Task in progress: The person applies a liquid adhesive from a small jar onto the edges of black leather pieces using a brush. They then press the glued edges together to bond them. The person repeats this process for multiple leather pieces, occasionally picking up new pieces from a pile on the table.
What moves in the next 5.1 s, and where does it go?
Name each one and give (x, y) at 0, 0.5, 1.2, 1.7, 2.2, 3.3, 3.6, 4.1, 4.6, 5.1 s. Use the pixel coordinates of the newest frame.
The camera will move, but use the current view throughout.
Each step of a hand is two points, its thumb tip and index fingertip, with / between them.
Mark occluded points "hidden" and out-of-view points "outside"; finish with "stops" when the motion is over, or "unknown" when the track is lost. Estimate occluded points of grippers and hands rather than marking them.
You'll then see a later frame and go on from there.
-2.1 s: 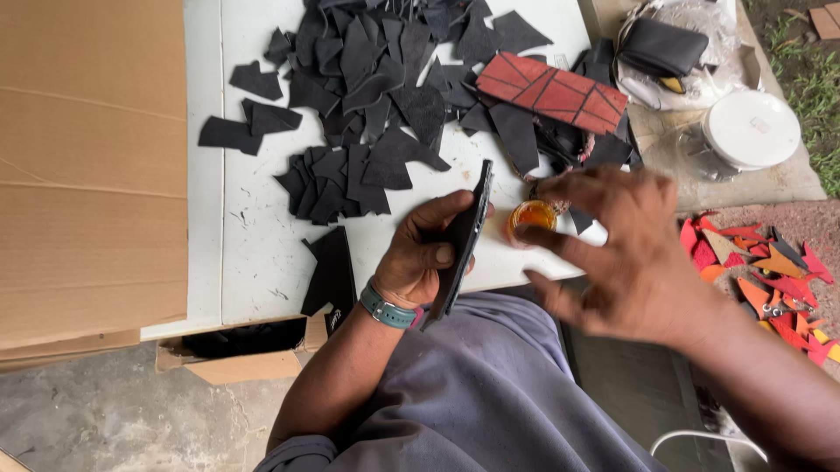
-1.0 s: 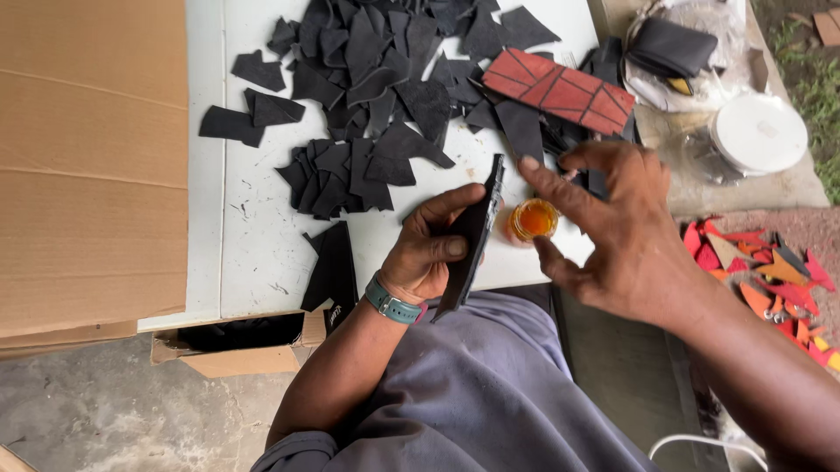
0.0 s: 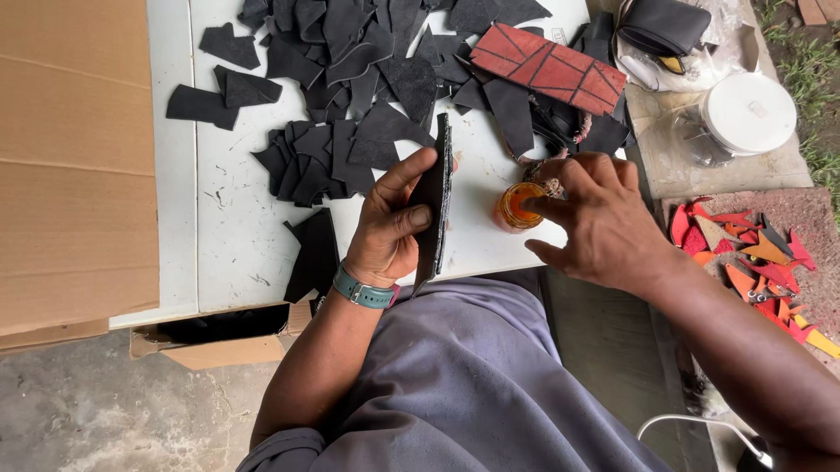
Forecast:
black leather stack with narrow tip: (433, 203) (439, 209) (465, 205) (462, 211) (462, 226) (448, 205) (453, 202) (458, 203) stops
left hand: (427, 215)/(431, 153) (432, 220)/(438, 160) (455, 216)/(463, 154) (450, 227)/(462, 163) (447, 238)/(471, 179) (441, 223)/(446, 169) (446, 232)/(449, 157) (448, 234)/(453, 165) (451, 235)/(457, 166) (452, 238)/(460, 163)
right hand: (533, 249)/(529, 208) (522, 244)/(526, 203) (525, 341)/(491, 266) (515, 285)/(469, 246) (524, 261)/(482, 207) (539, 236)/(536, 214) (536, 233)/(540, 212) (514, 277)/(475, 239) (515, 305)/(489, 261) (511, 294)/(463, 277)

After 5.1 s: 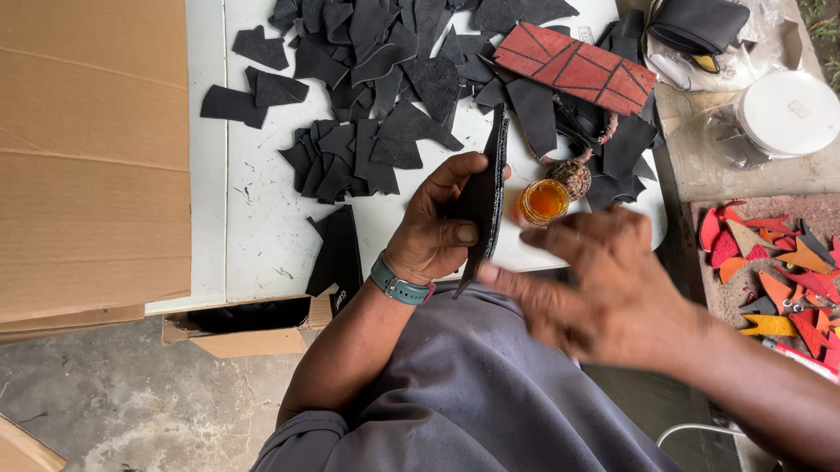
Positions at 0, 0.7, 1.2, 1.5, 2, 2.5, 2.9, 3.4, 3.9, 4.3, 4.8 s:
black leather stack with narrow tip: (483, 203) (485, 207) (503, 224) (511, 240) (495, 230) (464, 217) (353, 237) (356, 245) (363, 238) (357, 241) (371, 241)
left hand: (471, 234)/(482, 160) (470, 237)/(487, 165) (470, 253)/(493, 186) (465, 270)/(504, 199) (459, 260)/(498, 188) (450, 253)/(473, 180) (376, 253)/(381, 207) (383, 258)/(387, 220) (381, 253)/(384, 214) (380, 255)/(383, 216) (390, 256)/(393, 219)
right hand: (530, 292)/(482, 273) (531, 322)/(503, 289) (538, 272)/(510, 220) (548, 268)/(517, 231) (547, 255)/(524, 202) (525, 276)/(500, 235) (586, 222)/(592, 142) (473, 278)/(462, 169) (461, 286)/(442, 178) (460, 281)/(447, 183) (461, 278)/(452, 179)

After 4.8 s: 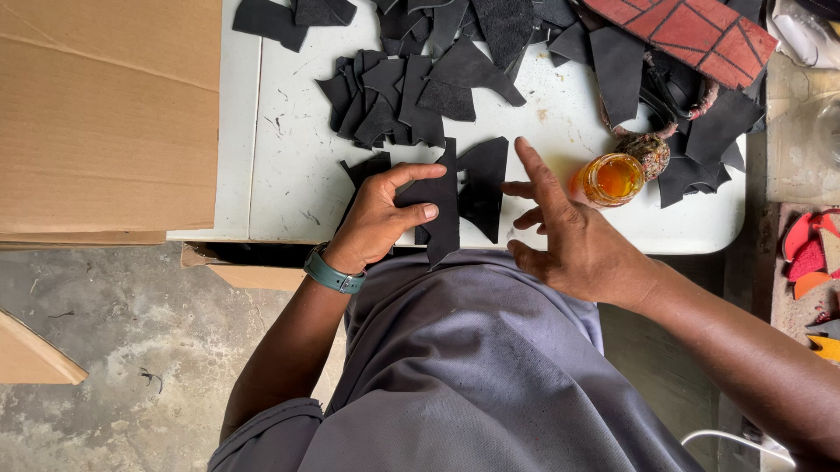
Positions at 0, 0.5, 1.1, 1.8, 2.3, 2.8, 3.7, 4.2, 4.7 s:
black leather stack with narrow tip: (437, 202) (447, 198) (444, 198) (446, 220) stops
wide angular black leather stack: (366, 174) (366, 174) (366, 174) (371, 198) (358, 193) (467, 165) (531, 129) (539, 117) (534, 125)
left hand: (435, 212)/(445, 172) (444, 208)/(455, 168) (443, 206)/(441, 160) (383, 181)/(360, 156) (361, 172)/(339, 150) (469, 122)/(455, 70) (519, 142)/(511, 97) (518, 129)/(511, 68) (519, 138)/(513, 77)
right hand: (511, 249)/(524, 136) (527, 243)/(546, 127) (530, 248)/(529, 135) (544, 231)/(548, 123) (559, 212)/(602, 89) (504, 157)/(582, 8) (545, 109)/outside (535, 210)/(595, 36) (544, 197)/(605, 50)

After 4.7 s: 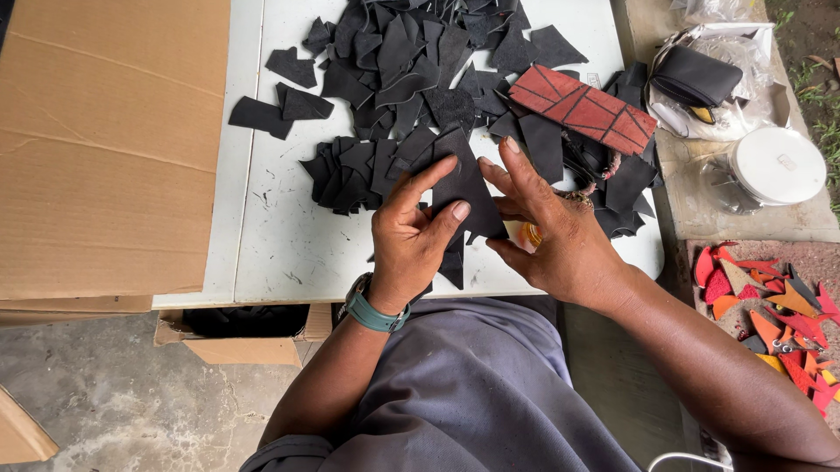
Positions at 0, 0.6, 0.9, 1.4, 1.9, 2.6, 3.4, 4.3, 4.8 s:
wide angular black leather stack: (463, 186) (465, 218) (474, 229) (475, 234) (483, 245) (487, 246) (480, 244) (485, 243) (473, 243)
left hand: (463, 204)/(453, 160) (455, 235)/(456, 186) (465, 245)/(474, 194) (463, 248)/(475, 200) (467, 254)/(492, 194) (474, 254)/(501, 193) (468, 251)/(490, 186) (475, 249)/(498, 183) (459, 253)/(475, 201)
right hand: (490, 250)/(512, 139) (542, 276)/(547, 231) (536, 269)/(549, 227) (565, 284)/(565, 238) (594, 298)/(581, 245) (551, 254)/(541, 195) (561, 263)/(555, 234) (538, 323)/(504, 259) (548, 271)/(555, 229)

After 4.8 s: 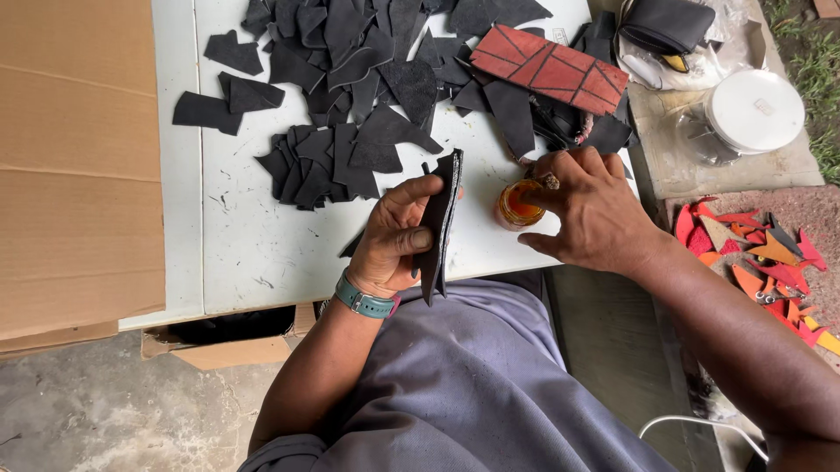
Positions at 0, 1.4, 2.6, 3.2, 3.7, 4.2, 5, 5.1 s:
wide angular black leather stack: (438, 226) (460, 205) (460, 217) (460, 210) (457, 210) (466, 227) (468, 235) (469, 238)
left hand: (424, 238)/(436, 181) (448, 232)/(455, 162) (441, 243)/(455, 179) (447, 236)/(455, 169) (447, 234)/(455, 170) (446, 250)/(463, 185) (446, 257)/(469, 187) (450, 264)/(477, 189)
right hand: (524, 244)/(527, 199) (509, 349)/(470, 282) (528, 253)/(488, 217) (512, 311)/(476, 291) (493, 366)/(453, 336) (525, 251)/(483, 208) (540, 224)/(511, 162) (539, 236)/(514, 172)

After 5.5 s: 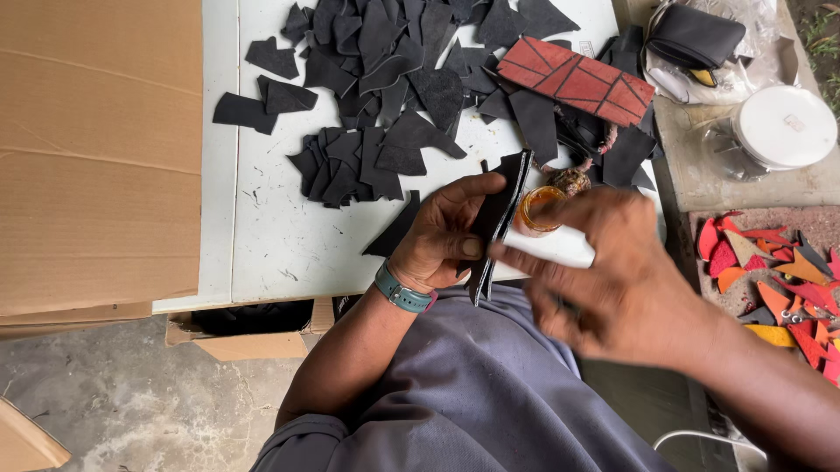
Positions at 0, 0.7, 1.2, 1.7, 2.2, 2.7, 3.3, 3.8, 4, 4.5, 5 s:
wide angular black leather stack: (497, 224) (482, 220) (486, 223) (485, 216) (485, 225) (488, 247) (480, 245) (459, 189) (462, 182) (463, 181) (376, 219)
left hand: (476, 249)/(499, 185) (462, 242)/(484, 175) (463, 246)/(487, 180) (466, 240)/(483, 181) (469, 247)/(487, 184) (455, 271)/(497, 205) (452, 269)/(488, 201) (457, 222)/(449, 148) (467, 219)/(451, 143) (466, 216)/(452, 136) (375, 235)/(368, 191)
right hand: (532, 305)/(502, 279) (557, 240)/(560, 211) (535, 266)/(511, 204) (529, 335)/(495, 296) (536, 283)/(491, 246) (559, 250)/(539, 178) (565, 237)/(546, 162) (530, 300)/(536, 200) (517, 253)/(529, 143) (508, 233)/(529, 128) (543, 236)/(595, 104)

